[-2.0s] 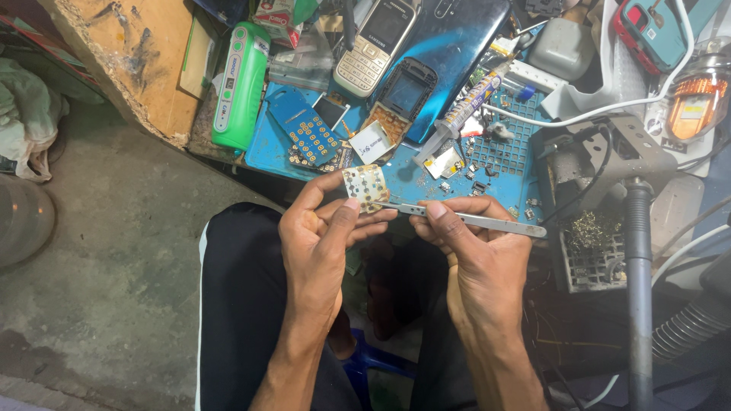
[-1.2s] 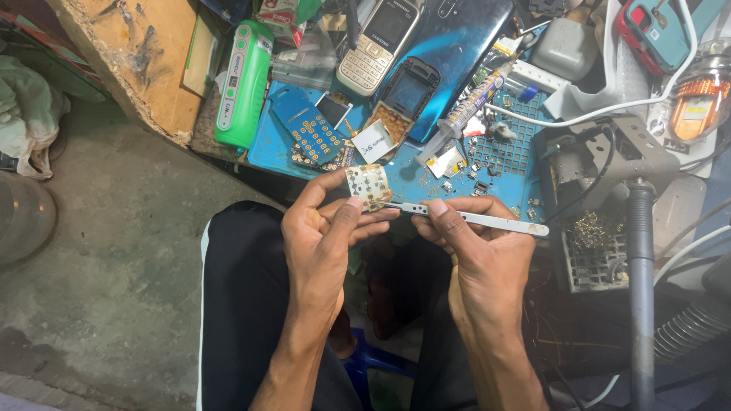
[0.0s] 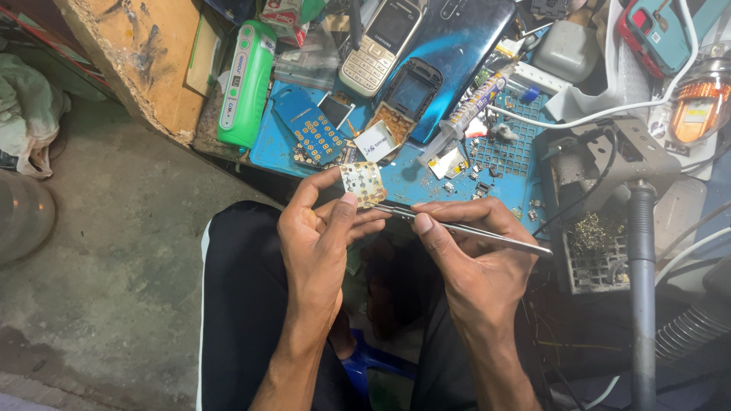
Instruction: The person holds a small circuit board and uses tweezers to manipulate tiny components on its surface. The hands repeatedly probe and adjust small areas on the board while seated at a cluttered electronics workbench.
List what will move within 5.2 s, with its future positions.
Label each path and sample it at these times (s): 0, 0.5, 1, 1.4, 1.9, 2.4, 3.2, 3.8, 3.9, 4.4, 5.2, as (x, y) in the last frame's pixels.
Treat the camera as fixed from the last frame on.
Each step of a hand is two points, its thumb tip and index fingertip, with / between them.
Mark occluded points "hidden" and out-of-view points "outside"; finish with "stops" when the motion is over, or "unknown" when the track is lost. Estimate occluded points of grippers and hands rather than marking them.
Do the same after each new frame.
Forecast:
small white keypad circuit board: (363, 184) (359, 183) (348, 183) (350, 182) (350, 183) (350, 183) (351, 182) (352, 183) (351, 183) (362, 185) (367, 184)
metal tweezers: (461, 228) (487, 226) (459, 214) (452, 211) (450, 214) (450, 212) (451, 214) (458, 211) (461, 211) (449, 218) (447, 217)
right hand: (425, 218)/(439, 214) (450, 208)/(467, 203) (427, 199)/(441, 191) (418, 197)/(431, 189) (418, 199)/(427, 194) (419, 197)/(432, 194) (419, 199)/(428, 195) (428, 197)/(440, 192) (430, 197)/(444, 191) (418, 208)/(432, 202) (417, 208)/(430, 204)

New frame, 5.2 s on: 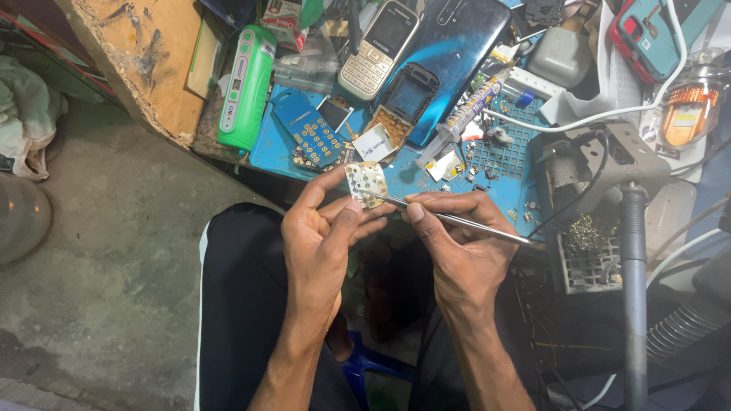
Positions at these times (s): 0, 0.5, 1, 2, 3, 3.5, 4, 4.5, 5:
metal tweezers: (447, 218) (450, 226) (447, 230) stops
right hand: (416, 209)/(430, 205) (414, 216)/(428, 212) (407, 222)/(421, 216) (412, 225)/(425, 220) (413, 222)/(425, 218) (408, 225)/(420, 220) stops

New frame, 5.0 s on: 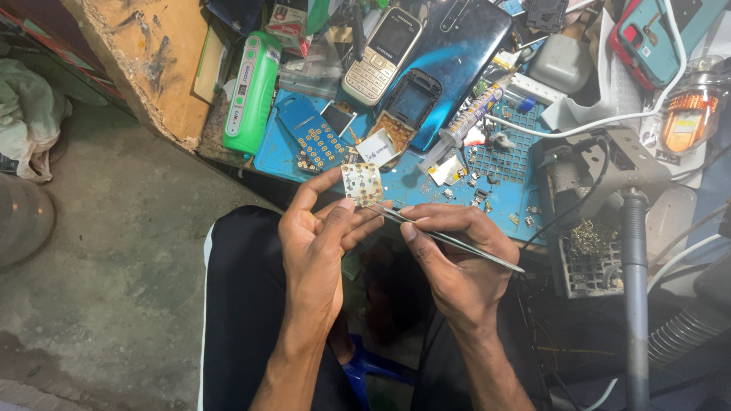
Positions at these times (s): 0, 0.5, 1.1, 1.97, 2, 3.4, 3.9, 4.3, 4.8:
metal tweezers: (447, 237) (447, 236) (479, 227) (464, 226) (464, 226) (461, 224) (461, 223) (469, 226) (459, 230)
right hand: (410, 228)/(420, 224) (410, 226)/(422, 222) (444, 211)/(461, 209) (430, 211)/(441, 209) (431, 211)/(441, 209) (428, 209)/(440, 207) (427, 209)/(439, 207) (436, 213)/(451, 211) (428, 214)/(441, 214)

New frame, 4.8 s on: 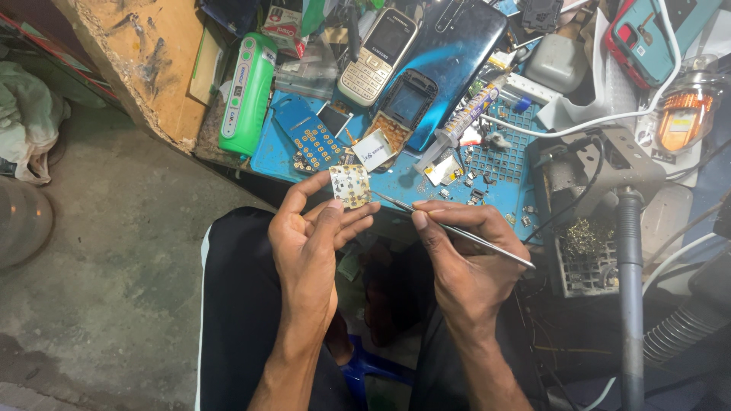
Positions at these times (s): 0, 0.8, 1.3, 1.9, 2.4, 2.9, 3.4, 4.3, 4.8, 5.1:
metal tweezers: (453, 229) (449, 237) (453, 231) (456, 230) (460, 228) (469, 225) (461, 218) stops
right hand: (423, 214)/(435, 214) (416, 222)/(427, 221) (420, 222)/(433, 218) (420, 219)/(438, 216) (427, 217)/(442, 214) (435, 208)/(450, 207) (429, 206)/(444, 201) stops

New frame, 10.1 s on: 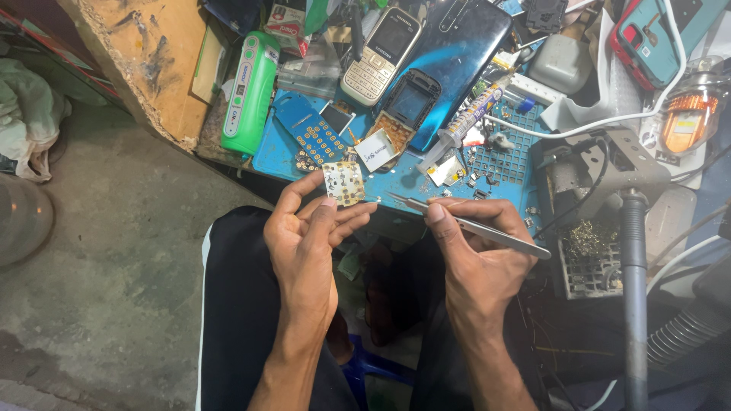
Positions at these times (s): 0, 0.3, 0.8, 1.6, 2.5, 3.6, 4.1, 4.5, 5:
left hand: (328, 197)/(328, 171) (329, 197)/(329, 171) (329, 197)/(331, 172) (331, 199)/(333, 172) (336, 197)/(336, 172) (340, 197)/(339, 170) stops
right hand: (436, 208)/(453, 209) (432, 215)/(445, 214) (425, 218)/(439, 212) (425, 217)/(439, 213) (443, 208)/(459, 206) (431, 218)/(448, 216) stops

